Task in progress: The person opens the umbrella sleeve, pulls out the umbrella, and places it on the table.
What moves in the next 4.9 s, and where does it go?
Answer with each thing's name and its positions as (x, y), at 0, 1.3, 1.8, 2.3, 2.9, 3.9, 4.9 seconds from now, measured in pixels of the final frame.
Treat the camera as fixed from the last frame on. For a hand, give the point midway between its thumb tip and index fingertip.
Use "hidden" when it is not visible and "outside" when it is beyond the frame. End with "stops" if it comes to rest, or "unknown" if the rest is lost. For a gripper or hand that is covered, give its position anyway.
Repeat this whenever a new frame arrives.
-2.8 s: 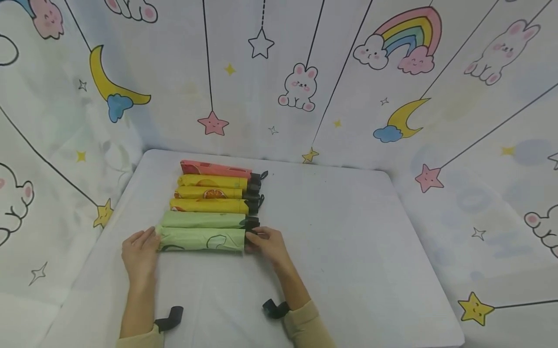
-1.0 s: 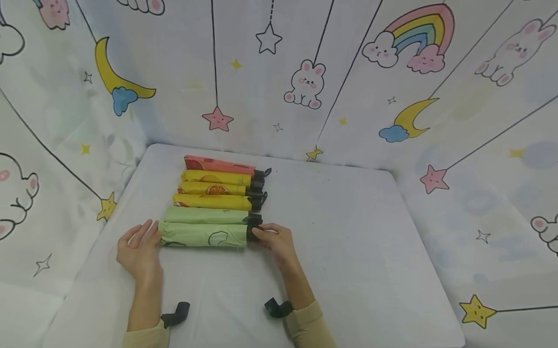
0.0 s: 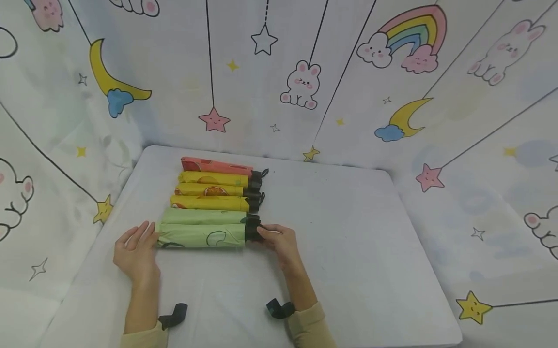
green and black folded umbrella: (252, 233) (259, 234) (262, 235) (264, 235) (268, 234) (274, 235) (278, 237)
right hand: (259, 229) (272, 230) (278, 230) (282, 231) (288, 231) (299, 232) (309, 233)

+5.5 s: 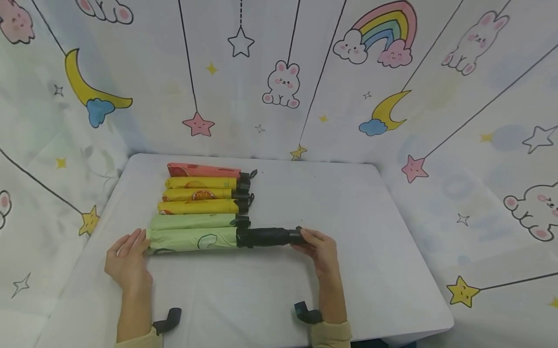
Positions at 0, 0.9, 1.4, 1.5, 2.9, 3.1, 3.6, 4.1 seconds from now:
green and black folded umbrella: (269, 237) (274, 237) (277, 238) (277, 238) (285, 238) (286, 238) (288, 241) (289, 242)
right hand: (302, 231) (311, 232) (316, 233) (316, 233) (329, 235) stops

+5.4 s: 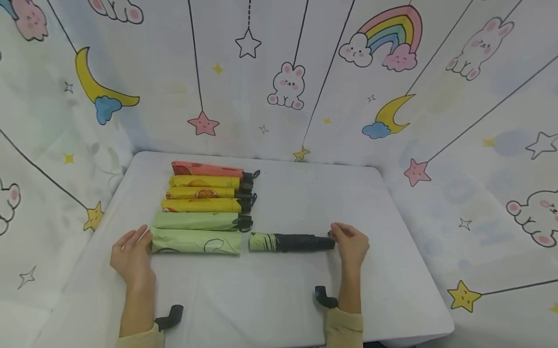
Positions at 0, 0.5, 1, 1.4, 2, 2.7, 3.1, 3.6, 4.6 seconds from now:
left hand: (141, 232) (136, 222) (137, 214) (145, 213) (150, 210) (153, 212) stops
right hand: (336, 225) (314, 216) (301, 213) (288, 210) (268, 209) (250, 216) (247, 221) (246, 223) (246, 216)

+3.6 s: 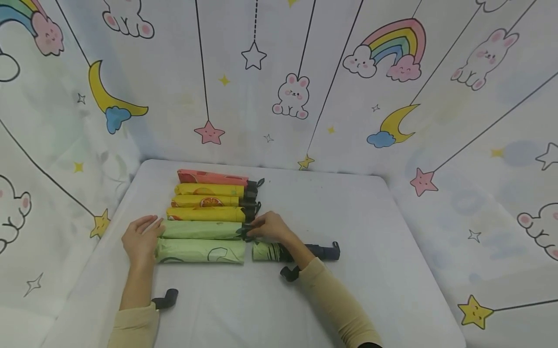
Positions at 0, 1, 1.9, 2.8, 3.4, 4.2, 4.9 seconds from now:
green and black folded umbrella: (247, 232) (245, 227) (245, 225) (247, 222) (251, 222) (255, 221) (260, 220)
right hand: (249, 231) (249, 224) (251, 222) (257, 221) (264, 219) (275, 218) (282, 217)

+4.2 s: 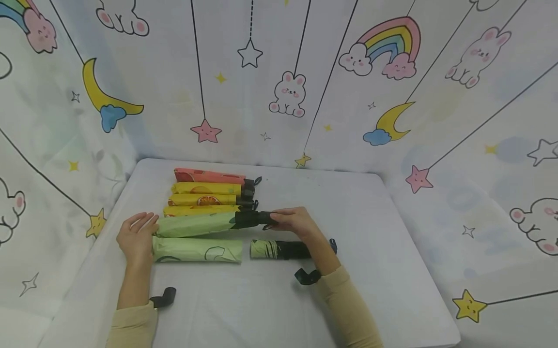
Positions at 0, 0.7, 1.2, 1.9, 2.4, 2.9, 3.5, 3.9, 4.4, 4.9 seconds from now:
green and black folded umbrella: (253, 219) (257, 218) (261, 219) (265, 218) (269, 219) (273, 220) (277, 221) (279, 223) (282, 224) (285, 224)
right hand: (272, 216) (279, 215) (285, 215) (293, 215) (301, 216) (308, 217) (313, 219) (317, 221) (323, 223) (329, 224)

